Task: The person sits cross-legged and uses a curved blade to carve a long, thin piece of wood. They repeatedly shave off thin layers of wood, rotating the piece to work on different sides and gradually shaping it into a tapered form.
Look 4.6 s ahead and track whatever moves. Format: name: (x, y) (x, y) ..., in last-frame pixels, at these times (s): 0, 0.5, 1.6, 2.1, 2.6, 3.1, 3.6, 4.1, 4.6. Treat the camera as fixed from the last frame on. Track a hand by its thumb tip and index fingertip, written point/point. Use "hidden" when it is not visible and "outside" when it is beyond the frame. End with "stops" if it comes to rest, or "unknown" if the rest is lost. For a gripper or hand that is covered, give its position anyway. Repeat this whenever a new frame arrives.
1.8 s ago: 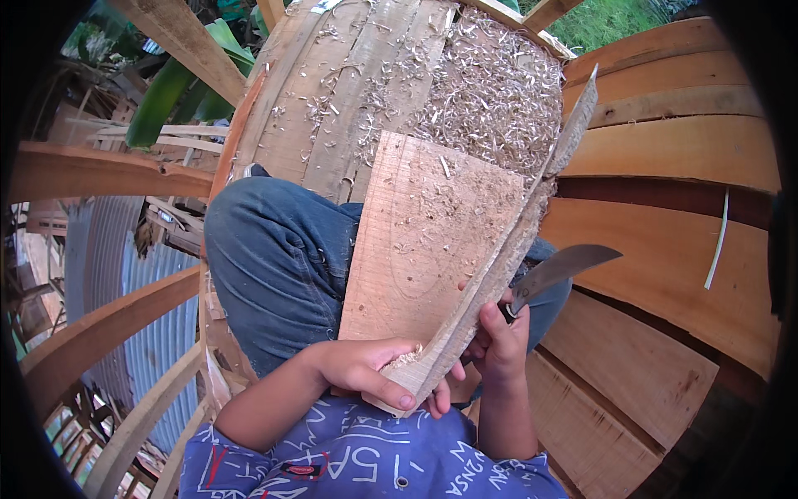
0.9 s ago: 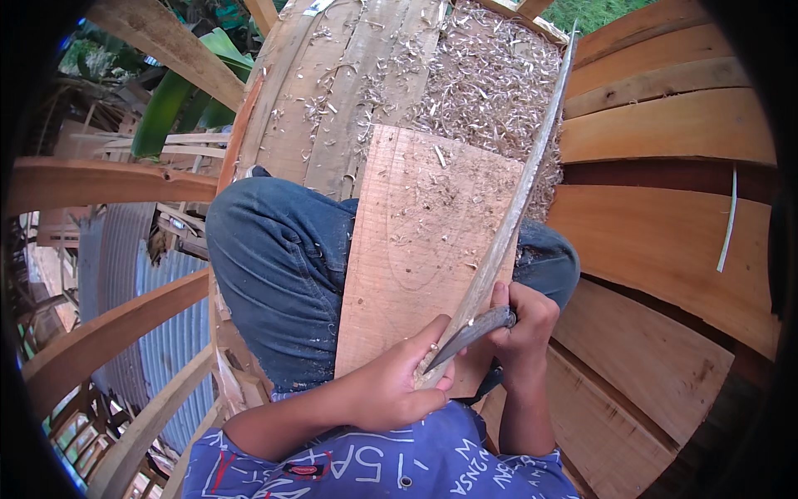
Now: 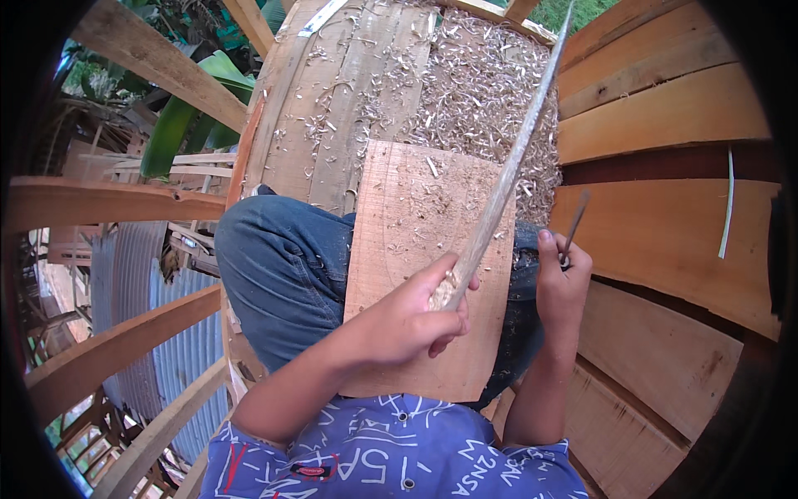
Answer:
long thin piece of wood: (509, 177) (467, 54) (429, 35) (431, 47) (407, 60) (377, 64) (380, 67) (388, 89) (409, 83)
curved-blade knife: (572, 233) (363, 289) (318, 316) (295, 401) (299, 241) (226, 347) (324, 163) (434, 44) (458, 40)
left hand: (469, 320)/(478, 281) (492, 121)/(485, 117) (448, 82)/(441, 84) (440, 99)/(430, 99) (410, 112)/(401, 111) (387, 110)/(381, 112) (387, 104)/(382, 107) (372, 127)/(366, 128) (375, 129)/(373, 122)
right hand: (536, 238)/(532, 262) (338, 339)/(340, 325) (342, 343)/(344, 339) (332, 400)/(324, 379) (315, 307)/(312, 298) (283, 351)/(270, 338) (308, 221)/(293, 226) (401, 74)/(407, 84) (448, 70)/(453, 84)

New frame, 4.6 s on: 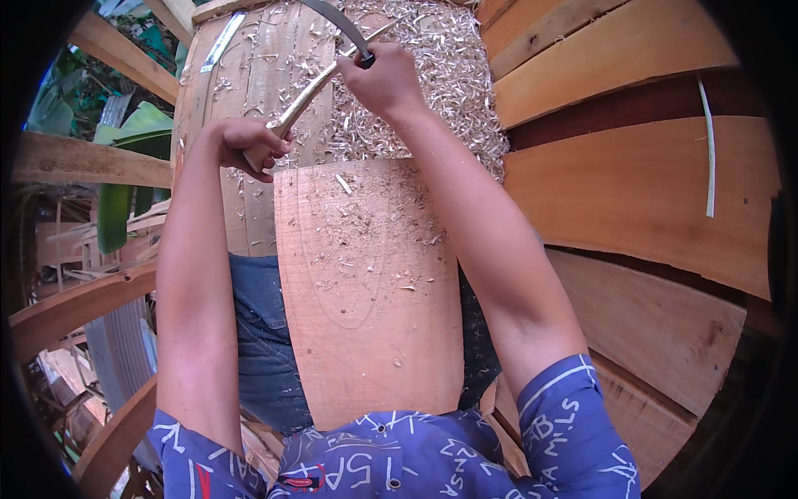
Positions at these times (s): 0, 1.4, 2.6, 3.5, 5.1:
long thin piece of wood: (312, 90) (369, 47) (367, 35) (397, 103) (452, 79)
curved-blade knife: (348, 27) (432, 27) (348, 65) (408, 167) (441, 178)
left hand: (287, 151)/(286, 142) (326, 195)/(320, 152) (359, 248)/(339, 200) (390, 300)/(378, 247) (381, 263)/(385, 206)
right hand: (344, 64)/(357, 77) (446, 56)/(441, 68) (387, 90)/(389, 97) (407, 175)/(427, 182) (430, 198)/(473, 220)

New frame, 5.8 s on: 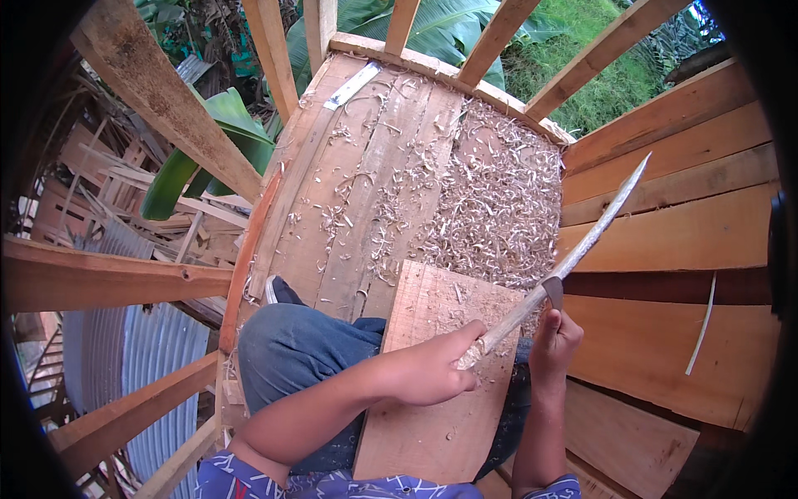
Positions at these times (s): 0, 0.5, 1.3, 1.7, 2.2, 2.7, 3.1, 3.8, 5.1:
long thin piece of wood: (567, 264) (573, 275) (546, 251) (554, 254) (542, 249) (540, 244) (538, 243) (550, 252) (590, 268)
curved-blade knife: (554, 292) (534, 326) (525, 297) (526, 302) (526, 284) (530, 274) (526, 273) (575, 282) (538, 345)
left hand: (478, 383)/(488, 341) (484, 389)/(496, 360) (471, 378)/(484, 351) (472, 380)/(487, 355) (472, 381)/(488, 356) (479, 369)/(494, 344) (475, 372)/(490, 348) (477, 385)/(498, 354) (500, 369)/(487, 327)
right hand: (533, 320)/(535, 335) (549, 316)/(544, 340) (524, 307)/(532, 321) (527, 311)/(527, 323) (525, 293)/(532, 310) (520, 296)/(526, 308) (519, 293)/(529, 304) (572, 294)/(560, 324) (535, 354)/(558, 365)

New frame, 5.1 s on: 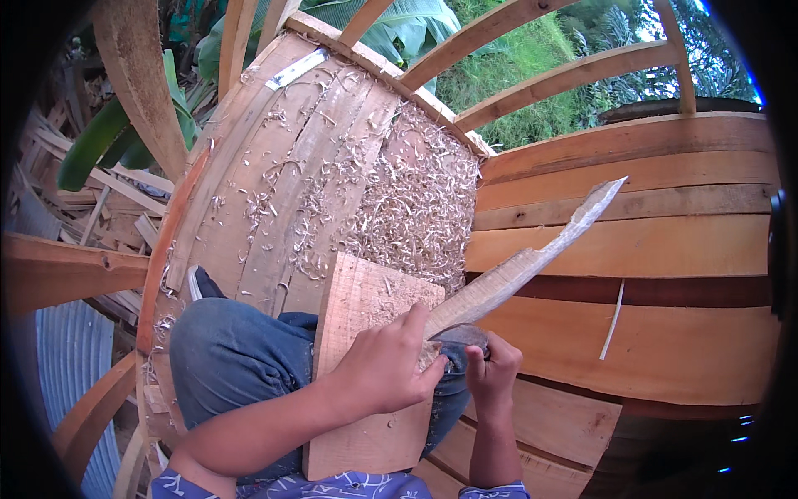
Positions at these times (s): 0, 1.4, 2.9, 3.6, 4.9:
long thin piece of wood: (519, 269) (493, 272) (475, 282) (471, 291) (443, 363)
curved-blade knife: (464, 336) (485, 316) (455, 337) (491, 363) (450, 381)
left hand: (438, 357)/(422, 319) (438, 368)/(421, 329) (425, 369)/(408, 339) (414, 360)/(403, 324) (388, 464)/(377, 421)
right hand: (466, 343)/(482, 352) (478, 322)/(475, 341) (466, 328)/(461, 344) (466, 367)/(465, 391) (444, 400)/(453, 412)

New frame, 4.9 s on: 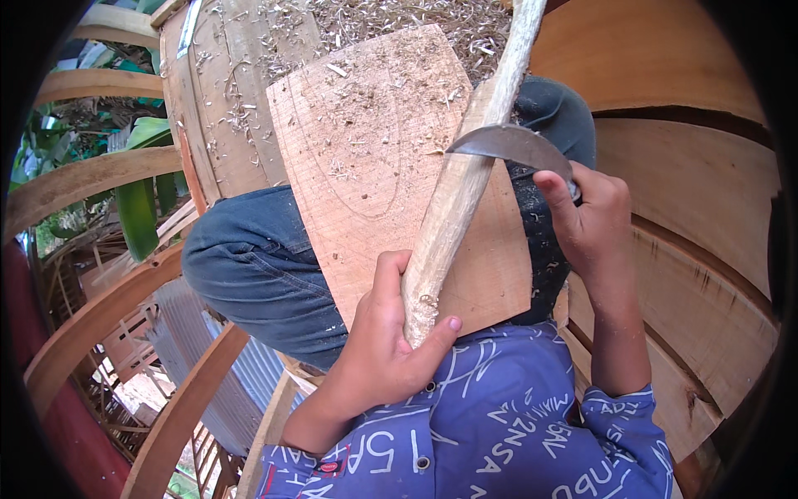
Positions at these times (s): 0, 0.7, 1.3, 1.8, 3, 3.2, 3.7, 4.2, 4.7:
long thin piece of wood: (487, 119) (480, 137) (460, 131) (452, 130) (257, 119) (259, 84) (214, 15) outside outside
curved-blade knife: (524, 146) (468, 245) (467, 224) (450, 251) (397, 28) (399, 44) (396, 38) (437, 28) (509, 55)
left hand: (453, 321)/(426, 252) (448, 337)/(426, 265) (455, 322)/(435, 262) (452, 317)/(433, 263) (368, 368)/(349, 293) (392, 379)/(378, 290) (432, 393)/(436, 292) (394, 228)/(324, 169) (468, 216)/(390, 140)
right hand: (521, 182)/(562, 203) (471, 268)/(531, 252) (473, 253)/(531, 245) (477, 237)/(522, 233) (427, 56)/(443, 62) (435, 73)/(448, 77) (435, 80)/(442, 81) (445, 60)/(448, 69) (424, 115)/(414, 101)

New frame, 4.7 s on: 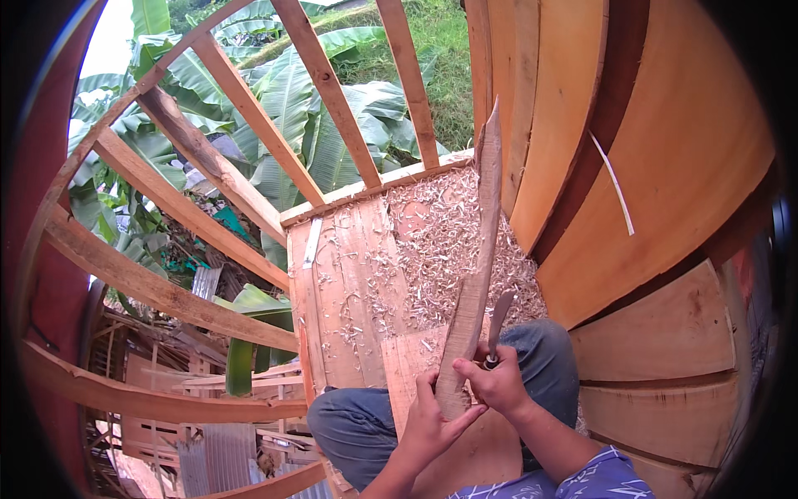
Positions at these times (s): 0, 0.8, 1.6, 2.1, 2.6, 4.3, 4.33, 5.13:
long thin piece of wood: (478, 284) (475, 303) (472, 323) (487, 338) (475, 327) (493, 355) (493, 355) (499, 353)
curved-blade knife: (496, 327) (478, 372) (469, 408) (489, 383) (482, 399) (482, 412) (470, 437) (489, 431)
left hand: (480, 406)/(443, 372) (461, 435)/(473, 415) (474, 457)/(483, 425) (476, 459)/(469, 427) (462, 448)/(456, 420) (470, 466)/(470, 435) (468, 466)/(467, 436) (460, 465)/(463, 430)
right hand: (456, 363)/(454, 355) (466, 394)/(475, 388) (489, 402)/(490, 400) (499, 386)/(512, 387) (479, 411)/(518, 399) (484, 421)/(514, 413) (485, 417)/(514, 411) (498, 394)/(513, 393)

